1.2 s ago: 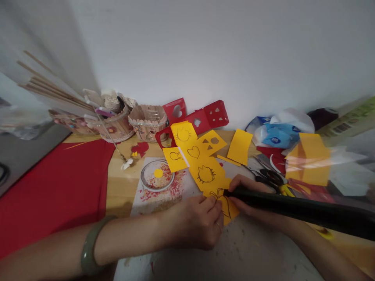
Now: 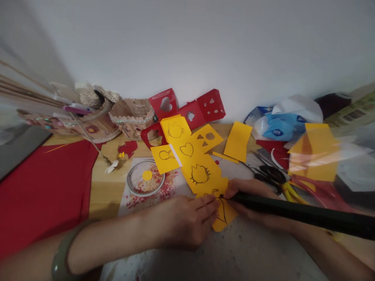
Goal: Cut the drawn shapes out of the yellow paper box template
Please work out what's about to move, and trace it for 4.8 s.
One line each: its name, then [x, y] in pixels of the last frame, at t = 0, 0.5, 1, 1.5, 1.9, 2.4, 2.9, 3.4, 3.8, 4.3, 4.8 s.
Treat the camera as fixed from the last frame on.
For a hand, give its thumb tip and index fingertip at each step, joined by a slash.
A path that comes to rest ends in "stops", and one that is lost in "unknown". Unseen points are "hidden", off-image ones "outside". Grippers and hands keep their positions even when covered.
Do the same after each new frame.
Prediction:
black utility knife: [299, 213] [299, 214] [303, 229] [315, 242] [306, 242] [296, 240] [285, 245] [281, 247] [287, 241] [295, 233] [286, 240]
right hand: [233, 198]/[231, 202] [233, 198]/[232, 201] [232, 203]/[227, 206] [231, 202]/[230, 204] [234, 204]/[231, 208] [233, 205]/[231, 208] [230, 205]/[231, 210] [231, 211]/[234, 215] unknown

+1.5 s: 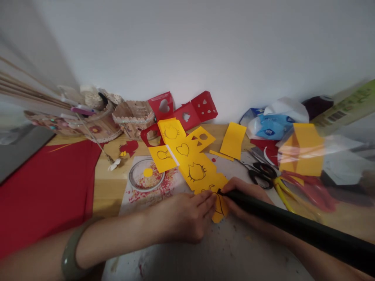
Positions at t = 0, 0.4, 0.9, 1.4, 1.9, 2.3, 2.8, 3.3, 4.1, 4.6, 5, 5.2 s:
black utility knife: [296, 225] [289, 225] [281, 225] [273, 231] [269, 233] [274, 227] [280, 219] [274, 226] [269, 224] [273, 225] [266, 232] [259, 233]
right hand: [226, 195]/[224, 197] [228, 197]/[225, 200] [228, 198]/[226, 201] [225, 199]/[226, 203] [226, 205]/[229, 207] unknown

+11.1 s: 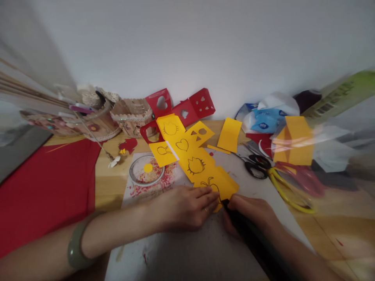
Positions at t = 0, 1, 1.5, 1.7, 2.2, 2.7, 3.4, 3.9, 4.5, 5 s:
yellow paper box template with drawn shapes: [189, 155] [189, 155] [189, 155] [191, 153] [190, 150] [249, 158] [224, 223] [207, 233] [207, 219] [215, 197]
black utility knife: [255, 242] [254, 241] [301, 235] [310, 237] [285, 235] [341, 275] outside [329, 176] [268, 151] [252, 163]
left hand: [210, 207]/[217, 201] [210, 207]/[217, 202] [204, 208]/[218, 202] [196, 181]/[212, 180] [206, 188]/[230, 164] [233, 150]/[244, 160] [214, 177]/[208, 171] [182, 172]/[188, 169] [204, 184]/[205, 181] [207, 177]/[207, 174]
right hand: [227, 213]/[233, 229] [228, 215]/[234, 233] [236, 202]/[242, 204] [245, 187]/[252, 186] [241, 183]/[244, 184] [285, 191]/[298, 190] [323, 167]/[336, 160] [229, 170]/[231, 174] [210, 158]/[212, 155] [210, 160]/[212, 159]

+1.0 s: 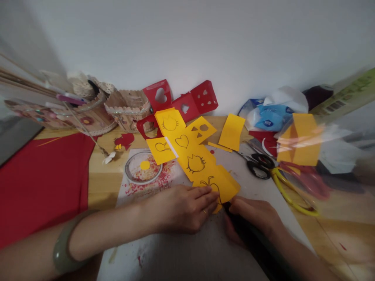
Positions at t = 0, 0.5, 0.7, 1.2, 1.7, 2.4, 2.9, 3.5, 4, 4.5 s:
yellow paper box template with drawn shapes: [189, 152] [189, 153] [191, 151] [190, 148] [255, 158] [224, 226] [205, 235] [206, 220] [215, 198] [215, 197]
black utility knife: [256, 245] [308, 243] [318, 245] [289, 240] outside hidden [348, 181] [275, 150] [256, 163] [252, 161]
left hand: [210, 208]/[217, 202] [204, 209]/[218, 203] [196, 181]/[213, 180] [206, 187]/[232, 163] [238, 149]/[249, 160] [215, 177]/[209, 170] [180, 171]/[187, 168] [204, 183]/[205, 180] [207, 176]/[208, 173] [206, 176]/[207, 173]
right hand: [228, 217]/[234, 236] [237, 203]/[244, 206] [248, 188]/[255, 187] [244, 184]/[246, 185] [294, 196]/[311, 196] [352, 173]/[365, 165] [232, 170]/[234, 174] [211, 156]/[213, 153] [211, 159]/[213, 157] [210, 158]/[211, 158]

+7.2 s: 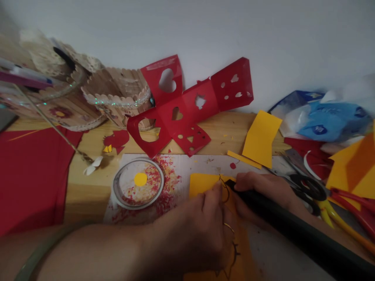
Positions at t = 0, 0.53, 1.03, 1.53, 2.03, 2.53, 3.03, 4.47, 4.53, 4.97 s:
yellow paper box template with drawn shapes: [239, 258] [240, 258] [220, 266] outside outside [296, 278] [294, 276] outside outside [292, 267]
black utility knife: hidden [296, 234] [314, 220] [350, 201] [364, 225] [357, 215] [348, 216] outside outside hidden
left hand: [226, 216]/[227, 201] [227, 216]/[225, 201] [214, 192]/[214, 192] [202, 177]/[211, 174] [204, 207]/[221, 197] [214, 218]/[222, 199] [211, 218]/[222, 199] [207, 212]/[219, 199] [201, 216]/[213, 201] [192, 240]/[197, 217]

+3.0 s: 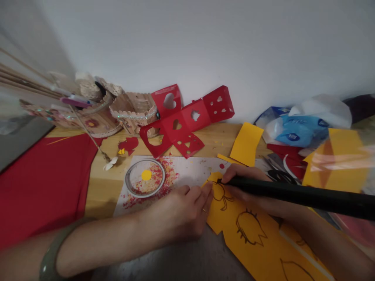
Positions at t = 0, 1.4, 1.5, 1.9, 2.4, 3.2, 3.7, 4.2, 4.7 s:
yellow paper box template with drawn shapes: [266, 248] [275, 257] [273, 257] [262, 238] [243, 229] [231, 223] [234, 223] [231, 225] [231, 228]
black utility knife: [296, 194] [317, 196] [326, 187] [329, 176] [270, 185] [242, 180] [244, 189] [237, 190] [236, 196]
left hand: [203, 207]/[213, 193] [200, 204]/[211, 193] [195, 207]/[206, 194] [187, 224]/[192, 206] [189, 226]/[189, 213] [193, 229]/[192, 218] [195, 234]/[195, 218] [194, 229]/[193, 216] [192, 230]/[193, 215]
right hand: [226, 187]/[227, 187] [230, 188]/[231, 187] [233, 185]/[233, 185] [208, 185]/[213, 188] [202, 184]/[201, 182] [203, 170]/[207, 166] [219, 197]/[220, 181] [205, 187]/[199, 182] [204, 188]/[198, 187]

